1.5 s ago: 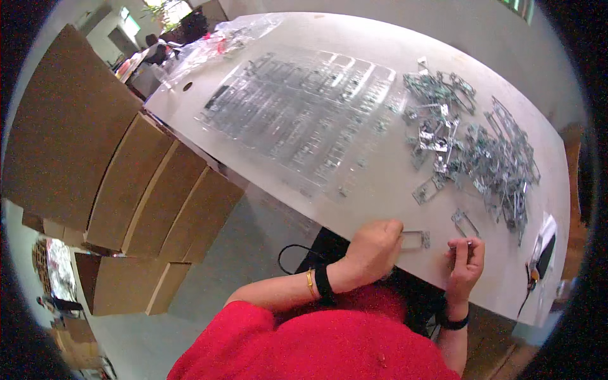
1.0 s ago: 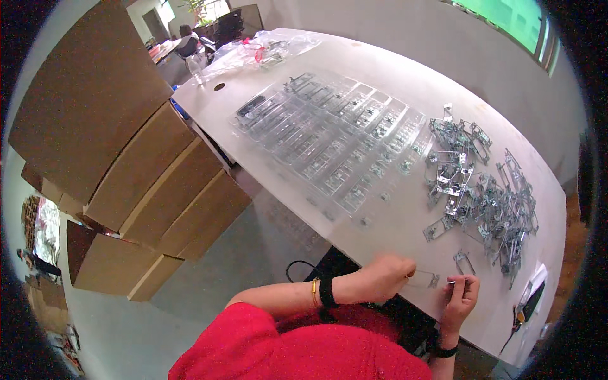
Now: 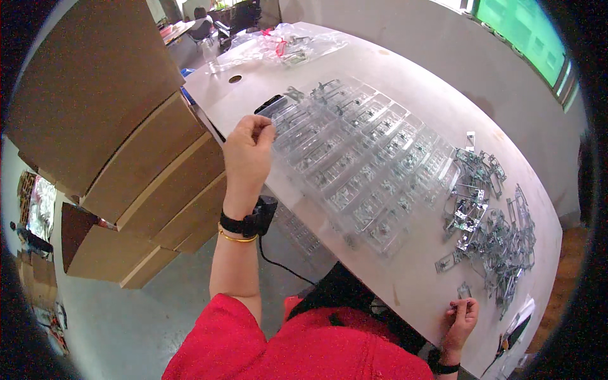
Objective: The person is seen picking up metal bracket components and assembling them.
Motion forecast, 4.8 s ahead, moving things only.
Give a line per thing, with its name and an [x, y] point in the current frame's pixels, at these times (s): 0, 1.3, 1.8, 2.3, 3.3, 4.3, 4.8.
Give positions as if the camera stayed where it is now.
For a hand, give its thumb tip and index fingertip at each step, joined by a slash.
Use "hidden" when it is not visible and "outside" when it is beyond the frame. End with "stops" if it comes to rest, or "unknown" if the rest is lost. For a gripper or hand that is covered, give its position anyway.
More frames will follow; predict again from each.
rectangular metal bracket: [282, 106] [300, 120] [306, 129] [306, 129] [297, 142] hidden hidden
small dark hand tool: [452, 310] [452, 311] [452, 310] [451, 309] [449, 308] [462, 329] [462, 329]
left hand: [268, 125]/[265, 122] [282, 137]/[289, 123] [288, 142]/[297, 135] [287, 143]/[297, 134] [396, 275]/[415, 265] [426, 286]/[437, 273] [430, 279]/[444, 258]
right hand: [465, 299]/[463, 302] [465, 299]/[461, 304] [464, 300]/[461, 304] [464, 300]/[461, 304] [458, 303]/[455, 307] [466, 326]/[465, 326] [464, 327]/[464, 326]

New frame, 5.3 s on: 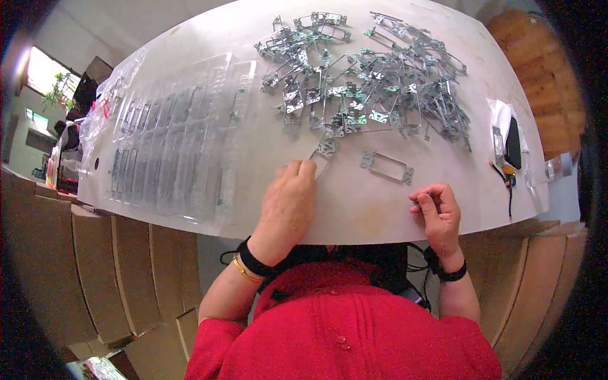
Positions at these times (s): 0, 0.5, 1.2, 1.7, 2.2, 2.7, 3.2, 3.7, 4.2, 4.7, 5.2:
rectangular metal bracket: [320, 160] [329, 167] [336, 175] [336, 175] [336, 175] [336, 175] [336, 175] [336, 175] [301, 191] [314, 199] [326, 208]
rectangular metal bracket: hidden [339, 124] [342, 121] [341, 119] [337, 118] [334, 113] [334, 118] [334, 128] stops
left hand: [311, 184]/[310, 170] [327, 184]/[323, 165] [329, 149]/[327, 144] [325, 132]/[327, 131] [323, 134]/[321, 125] [322, 132]/[323, 121] [319, 158]/[322, 143] [308, 168]/[314, 157] [279, 206]/[277, 189] [306, 208]/[303, 190] [329, 245]/[326, 216]

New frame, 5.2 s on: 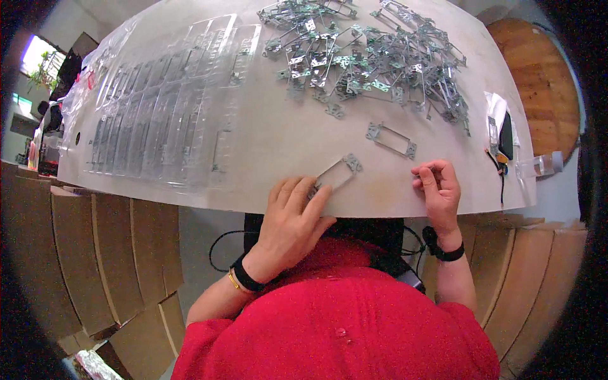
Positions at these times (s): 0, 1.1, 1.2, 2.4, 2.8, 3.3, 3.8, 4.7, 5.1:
rectangular metal bracket: [334, 176] [330, 160] [331, 159] [338, 166] [338, 167] stops
small dark hand tool: [422, 175] [395, 180] [395, 179] [386, 165] [387, 167] stops
left hand: [328, 220]/[329, 187] [317, 165]/[310, 147] [318, 165]/[310, 147] [327, 187]/[324, 161] [330, 189]/[325, 162] [341, 189]/[333, 162] [344, 188]/[336, 162] stops
right hand: [424, 169]/[424, 168] [387, 180]/[385, 172] [386, 180]/[385, 171] [377, 164]/[377, 157] [378, 168]/[378, 162] [385, 167]/[385, 165] [387, 163]/[386, 162] stops

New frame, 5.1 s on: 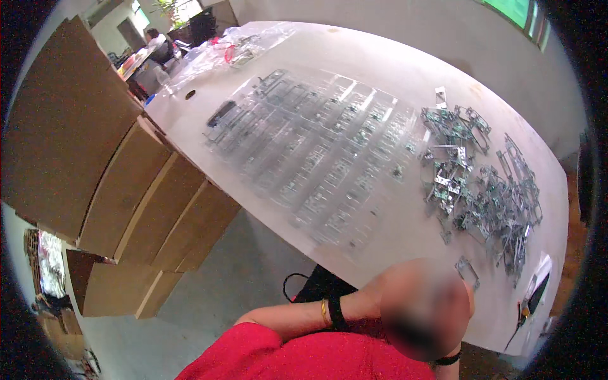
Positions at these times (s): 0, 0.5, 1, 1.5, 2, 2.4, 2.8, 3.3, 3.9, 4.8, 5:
left hand: [418, 293]/[425, 272] [411, 291]/[420, 268] [409, 290]/[419, 269] [410, 290]/[420, 269] [407, 288]/[418, 269] stops

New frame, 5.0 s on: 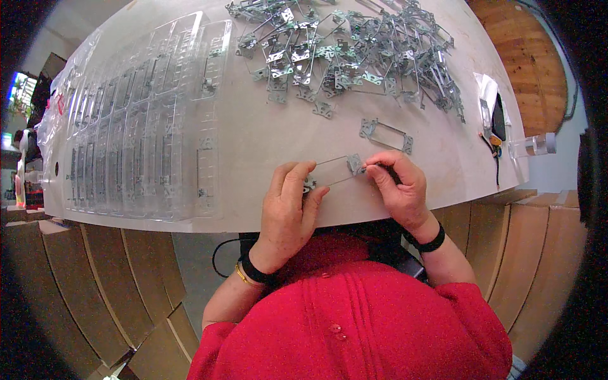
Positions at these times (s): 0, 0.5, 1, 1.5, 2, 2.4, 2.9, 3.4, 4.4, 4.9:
rectangular metal bracket: [333, 171] [333, 171] [333, 173] [334, 171] [331, 171] [331, 171] [333, 169] [316, 167] [329, 167] [86, 116]
small dark hand tool: [379, 166] [378, 166] [378, 167] [379, 165] [379, 163] [378, 164] [379, 161] [378, 162] [379, 157] [378, 154]
left hand: [320, 189]/[313, 164] [319, 189]/[312, 164] [320, 190]/[313, 165] [320, 189]/[313, 163] [320, 189]/[309, 160] [321, 189]/[308, 161] [322, 187]/[315, 167] [285, 167]/[284, 168] [306, 179]/[299, 176] [77, 145]/[84, 147]
right hand: [370, 169]/[372, 164] [369, 170]/[371, 164] [369, 170]/[371, 164] [370, 169]/[372, 163] [374, 165]/[374, 161] [377, 163]/[377, 157] [379, 161]/[379, 154] [381, 158]/[380, 153] [382, 152]/[383, 151] [382, 148]/[381, 148]

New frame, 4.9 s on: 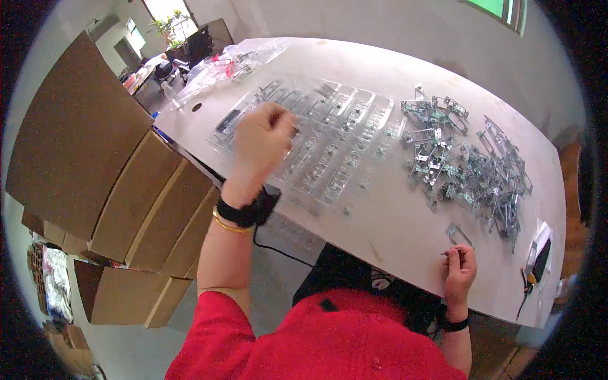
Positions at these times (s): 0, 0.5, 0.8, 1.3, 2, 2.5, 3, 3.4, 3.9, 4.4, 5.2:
rectangular metal bracket: [312, 107] [234, 82] [249, 77] [262, 81] [276, 87] [277, 86] [272, 84] [272, 84] [265, 88] stops
small dark hand tool: [448, 253] [449, 252] [451, 254] [451, 254] [452, 256] [451, 255] [450, 254] [451, 255] [451, 254] [451, 257] [451, 269]
left hand: [288, 116]/[286, 120] [225, 86]/[226, 91] [243, 82]/[244, 89] [255, 86]/[257, 91] [271, 90]/[270, 95] [273, 91]/[272, 97] [268, 94]/[268, 101] [267, 98]/[268, 100] [259, 75]/[259, 73] [144, 85]/[135, 57] [429, 243]/[436, 229]
right hand: [453, 249]/[452, 249] [455, 248]/[455, 250] [456, 249]/[457, 250] [458, 248]/[457, 250] [458, 250]/[457, 253] [457, 250]/[457, 253] [457, 249]/[456, 251] [457, 250]/[457, 252] [457, 250]/[457, 251] [457, 252]/[457, 252] [456, 266]/[456, 266]

